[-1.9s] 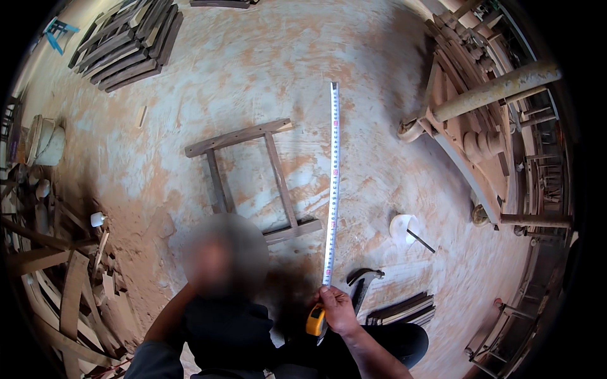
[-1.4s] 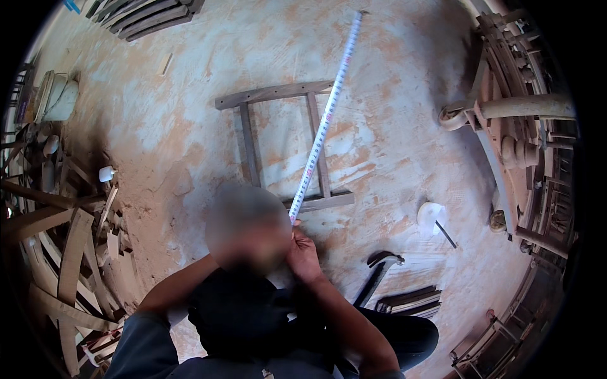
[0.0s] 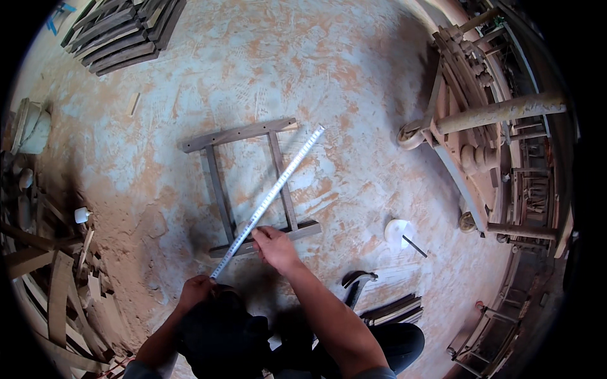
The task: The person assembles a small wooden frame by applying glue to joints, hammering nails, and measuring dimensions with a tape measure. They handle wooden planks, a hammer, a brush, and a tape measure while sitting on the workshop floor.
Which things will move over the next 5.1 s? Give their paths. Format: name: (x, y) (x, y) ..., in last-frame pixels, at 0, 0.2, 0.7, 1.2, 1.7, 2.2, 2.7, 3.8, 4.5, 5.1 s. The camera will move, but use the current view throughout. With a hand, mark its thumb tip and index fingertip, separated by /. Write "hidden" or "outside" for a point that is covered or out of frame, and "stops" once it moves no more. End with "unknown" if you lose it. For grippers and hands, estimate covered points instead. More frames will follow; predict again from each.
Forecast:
yellow tape measure: (205, 292) (205, 291) (200, 288) (201, 289) (203, 288) (209, 290) (209, 290) (211, 291) (289, 278) (320, 274)
left hand: (212, 282)/(215, 287) (209, 273)/(212, 278) (205, 268)/(208, 273) (205, 269)/(207, 275) (207, 267)/(209, 275) (212, 267)/(215, 275) (214, 267)/(217, 274) (215, 268)/(219, 276) (226, 266)/(232, 262) (303, 339)/(305, 314)
right hand: (256, 230)/(254, 237) (266, 250)/(266, 253) (283, 268)/(281, 270) (286, 271)/(284, 269) (296, 272)/(293, 272) (298, 272)/(296, 272) (298, 271)/(295, 272) (285, 277)/(285, 277) (282, 255)/(278, 263) (311, 255)/(311, 261)

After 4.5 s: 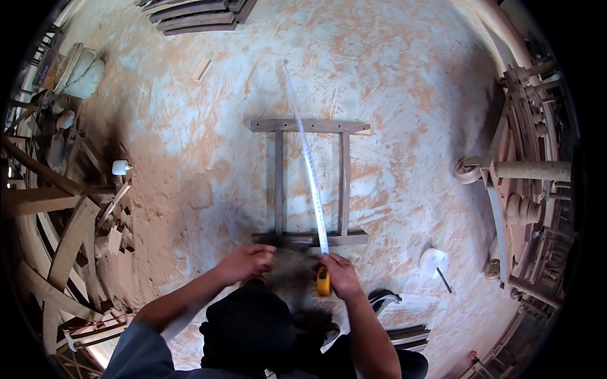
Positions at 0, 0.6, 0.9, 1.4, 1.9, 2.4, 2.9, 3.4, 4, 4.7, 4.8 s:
small wooden frame: (311, 181) (311, 181) (311, 181) (311, 181) (311, 181) (311, 181) (311, 181) (311, 181) (311, 181) (304, 175) (300, 173)
yellow tape measure: (324, 281) (353, 284) (352, 283) (364, 271) (367, 265) (366, 265) (365, 265) (364, 263) (415, 316) (406, 338) (404, 338)
left hand: (269, 255)/(274, 252) (339, 348)/(350, 325) (340, 343)/(351, 319) (324, 340)/(341, 320) (321, 340)/(339, 319) (327, 341)/(341, 320) (326, 341)/(339, 319) (325, 340)/(339, 318) (275, 201)/(261, 195) stops
right hand: (325, 257)/(318, 264) (350, 264)/(347, 269) (350, 262)/(348, 268) (361, 251)/(360, 253) (368, 246)/(367, 246) (367, 245)/(366, 247) (366, 246)/(366, 247) (366, 247)/(366, 249) (428, 289)/(419, 295) (419, 315)/(409, 318) (417, 315)/(409, 316)

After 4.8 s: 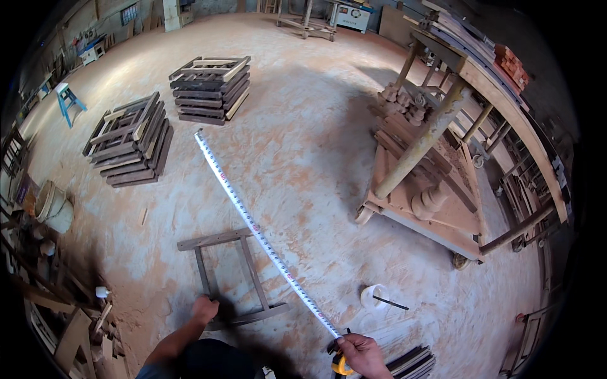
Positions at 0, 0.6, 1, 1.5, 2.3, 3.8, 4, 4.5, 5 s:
small wooden frame: (230, 278) (232, 289) (189, 334) (99, 277) (218, 15) (254, 9) (252, 18) (243, 46) (238, 63)
yellow tape measure: (342, 363) outside hidden hidden (384, 87) (318, 13) (309, 19) (307, 21) hidden
left hand: (216, 301)/(209, 301) (210, 307)/(206, 311) (157, 360)/(155, 365) (83, 337)/(98, 352) (178, 29)/(176, 31) (253, 12)/(254, 16) (252, 22)/(253, 25) (244, 52)/(244, 56) (241, 69)/(240, 73)
right hand: (342, 340)/(335, 345) (320, 370)/(313, 372) outside unknown

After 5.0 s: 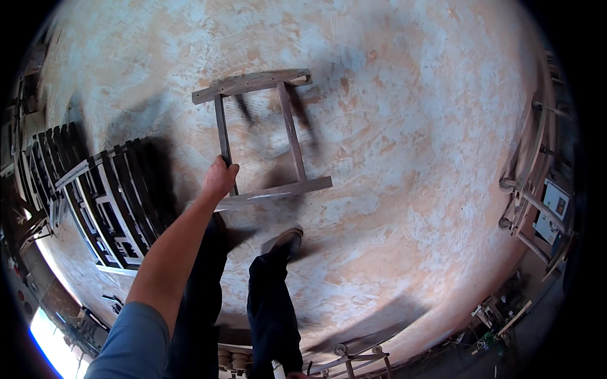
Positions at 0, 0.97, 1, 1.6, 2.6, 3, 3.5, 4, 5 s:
small wooden frame: (259, 137) (241, 153) (237, 150) (229, 133) (235, 133) stops
yellow tape measure: hidden hidden hidden hidden outside (328, 363) (184, 373) (74, 332) (112, 378)
left hand: (234, 167)/(225, 168) (226, 191)/(217, 187) (224, 186)/(214, 183) (217, 165)/(208, 170) (218, 258)/(215, 254) (218, 371)/(211, 355) outside/(200, 372) (120, 374)/(125, 366) (109, 378)/outside
right hand: (287, 378)/(288, 376) (295, 377)/(297, 374) (296, 376)/(298, 374) (297, 374)/(297, 371) (295, 363)/(299, 361) (302, 354)/(316, 347) outside (64, 321)/(70, 326) (54, 321)/(55, 319)

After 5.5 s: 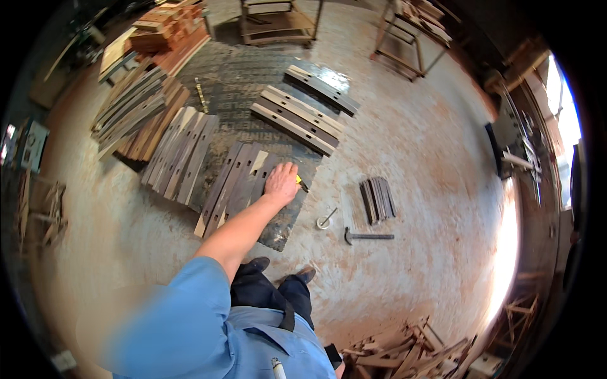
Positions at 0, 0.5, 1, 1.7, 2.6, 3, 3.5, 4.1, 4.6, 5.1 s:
left hand: (298, 186)/(294, 167) (226, 207)/(220, 197) (180, 206)/(175, 198) (187, 213)/(178, 203) (187, 209)/(179, 201) (186, 210)/(178, 202) (189, 202)/(179, 191) (193, 199)/(182, 184) (191, 200)/(181, 184) (188, 194)/(179, 183)
right hand: (330, 354)/(323, 356) (394, 301)/(391, 302) (353, 263)/(352, 264) (326, 191)/(330, 186) (331, 175)/(331, 178) (333, 167)/(337, 170) (339, 156)/(337, 157) (336, 157)/(336, 159) (338, 150)/(345, 152) (338, 138)/(336, 141)

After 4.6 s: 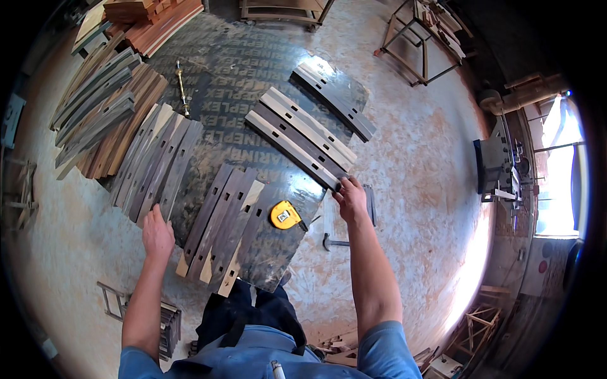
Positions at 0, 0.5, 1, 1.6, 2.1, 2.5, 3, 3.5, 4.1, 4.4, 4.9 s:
dark brown slotted plank: (302, 139) (300, 146) (287, 151) (279, 190) (354, 257) (392, 284) (414, 278) (417, 272) (415, 287) (387, 309) (374, 322)
grey-brown slotted plank: (163, 171) (163, 171) (167, 166) (175, 179) (324, 235) (376, 277) (401, 274) (403, 270) (397, 285) (367, 304) (363, 321)
left hand: (167, 223)/(156, 205) (165, 219)/(153, 205) (154, 216)/(145, 208) (159, 226)/(163, 217) (309, 287)/(303, 277) (366, 310)/(360, 304) (391, 309)/(386, 295) (401, 306)/(393, 290) (402, 317)/(393, 308) (383, 332)/(378, 326) (372, 341)/(365, 336)
right hand: (343, 178)/(347, 177) (352, 175)/(346, 175) (319, 174)/(316, 185) (312, 246)/(285, 249) (329, 304)/(323, 295) (368, 322)/(364, 315) (382, 319)/(383, 308) (410, 280)/(399, 279) (413, 285)/(394, 295) (387, 310)/(372, 308) (400, 306)/(399, 304)

